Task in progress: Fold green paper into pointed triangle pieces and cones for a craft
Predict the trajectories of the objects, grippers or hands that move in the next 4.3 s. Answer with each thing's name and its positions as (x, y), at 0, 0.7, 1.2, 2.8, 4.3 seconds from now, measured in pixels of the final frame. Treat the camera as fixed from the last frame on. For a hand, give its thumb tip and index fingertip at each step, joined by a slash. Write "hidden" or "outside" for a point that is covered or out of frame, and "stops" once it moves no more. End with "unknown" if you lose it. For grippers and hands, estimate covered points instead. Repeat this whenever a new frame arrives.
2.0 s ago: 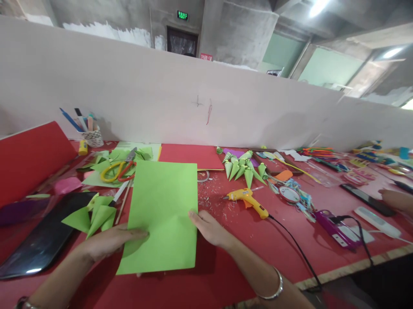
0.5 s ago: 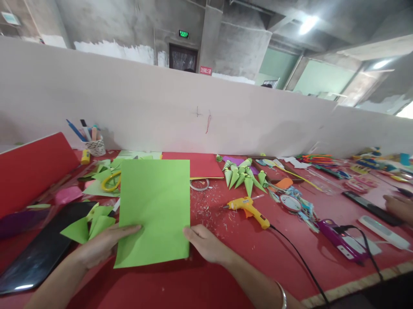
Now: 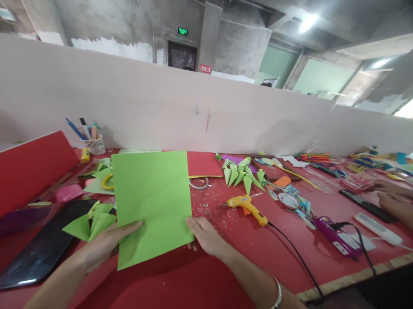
green paper sheet: (153, 206) (134, 219) (165, 226) (167, 269) (165, 269)
right hand: (186, 217)/(186, 239) (189, 209)/(191, 224) (205, 208)/(207, 221) (215, 226)/(218, 236) (177, 232)/(183, 235)

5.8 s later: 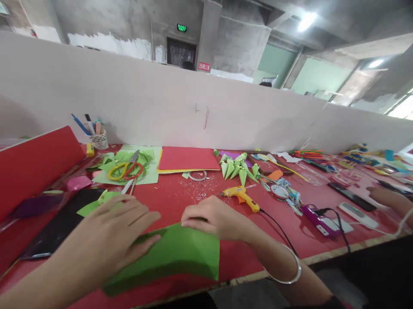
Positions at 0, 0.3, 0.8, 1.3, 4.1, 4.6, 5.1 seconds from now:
green paper sheet: (166, 253) (153, 269) (166, 262) (158, 267) hidden (147, 258) (163, 258)
left hand: (149, 230)/(154, 224) (160, 223)/(153, 237) unknown
right hand: (184, 223)/(185, 228) (177, 224)/(179, 226) (203, 215)/(206, 221) (173, 233)/(180, 233) (224, 191)/(220, 197) (184, 233)/(180, 222) (174, 221)/(179, 228)

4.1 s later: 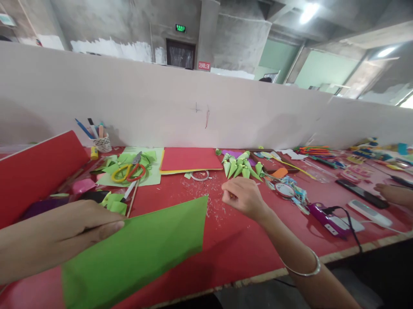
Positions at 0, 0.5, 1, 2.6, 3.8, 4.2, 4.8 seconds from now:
green paper sheet: hidden (148, 259) (166, 259) (167, 206) (166, 218) (176, 226) (172, 254)
right hand: (225, 191)/(222, 197) (185, 234)/(181, 223) (176, 222)/(181, 228) (195, 206)/(193, 197) (157, 238)/(164, 205) (191, 202)/(189, 209) (209, 210)/(216, 216)

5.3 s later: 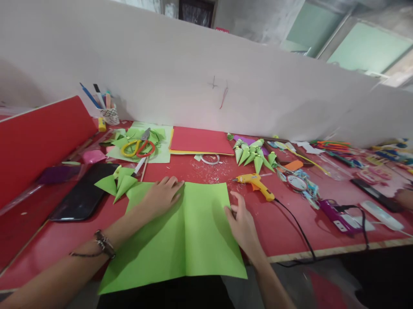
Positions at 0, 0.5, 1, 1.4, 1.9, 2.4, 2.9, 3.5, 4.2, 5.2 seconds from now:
green paper sheet: (183, 232) (183, 231) (185, 224) (184, 223) (181, 218) (182, 217) (181, 215) (156, 217) (156, 220) (173, 185)
green paper half-sheet: hidden hidden hidden hidden hidden hidden hidden (227, 206) (200, 136) (198, 142)
left hand: (179, 194)/(183, 183) (179, 193)/(184, 183) (181, 202)/(186, 189) (180, 202)/(185, 190) (178, 199)/(180, 184) (178, 197)/(179, 182) (184, 227)/(188, 204) (184, 231)/(185, 202) (155, 271)/(175, 227) (154, 185)/(146, 200)
right hand: (228, 207)/(231, 194) (230, 212)/(228, 201) (230, 211)/(233, 197) (233, 213)/(233, 201) (233, 216)/(230, 203) (236, 222)/(237, 203) (238, 220)/(234, 212) (253, 214)/(243, 214) (216, 124)/(206, 121) (215, 155)/(213, 156)

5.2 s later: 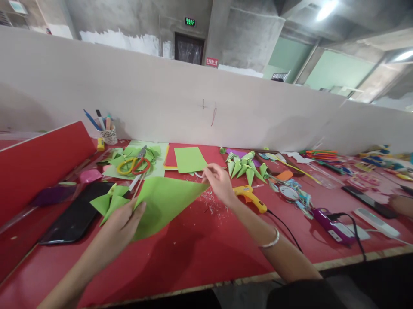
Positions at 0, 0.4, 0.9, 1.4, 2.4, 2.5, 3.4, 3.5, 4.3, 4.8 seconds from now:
green paper sheet: (165, 201) (177, 197) (189, 200) (191, 201) (191, 205) (191, 205) (188, 212) (189, 212) (189, 227) (188, 225)
left hand: (146, 201)/(138, 216) (174, 193)/(178, 198) (184, 199)/(175, 179) (190, 215)/(191, 225) (191, 216)/(191, 230) (192, 216)/(191, 230) (188, 208)/(193, 206) (188, 208)/(193, 207) (189, 215)/(196, 221) (188, 214)/(194, 217)
right hand: (205, 170)/(203, 171) (192, 211)/(193, 183) (194, 201)/(193, 196) (194, 203)/(192, 199) (198, 200)/(194, 198) (198, 200)/(194, 198) (194, 206)/(191, 202) (194, 206)/(191, 203) (205, 193)/(204, 205) unknown

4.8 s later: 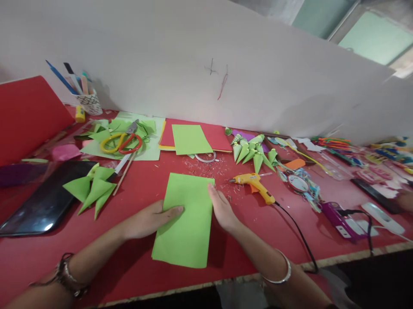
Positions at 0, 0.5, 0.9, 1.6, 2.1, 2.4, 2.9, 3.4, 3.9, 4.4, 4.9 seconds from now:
green paper sheet: (185, 219) (183, 211) (182, 204) (179, 199) (184, 191) (186, 190) (185, 186) (182, 181) (179, 175) (180, 175) (164, 207)
left hand: (185, 209)/(193, 209) (184, 202)/(191, 204) (182, 197)/(186, 198) (177, 195)/(180, 192) (185, 206)/(183, 220) (185, 207)/(179, 223) (183, 199)/(171, 221) (181, 196)/(170, 218) (177, 191)/(168, 213) (184, 205)/(180, 224) (113, 181)/(139, 183)

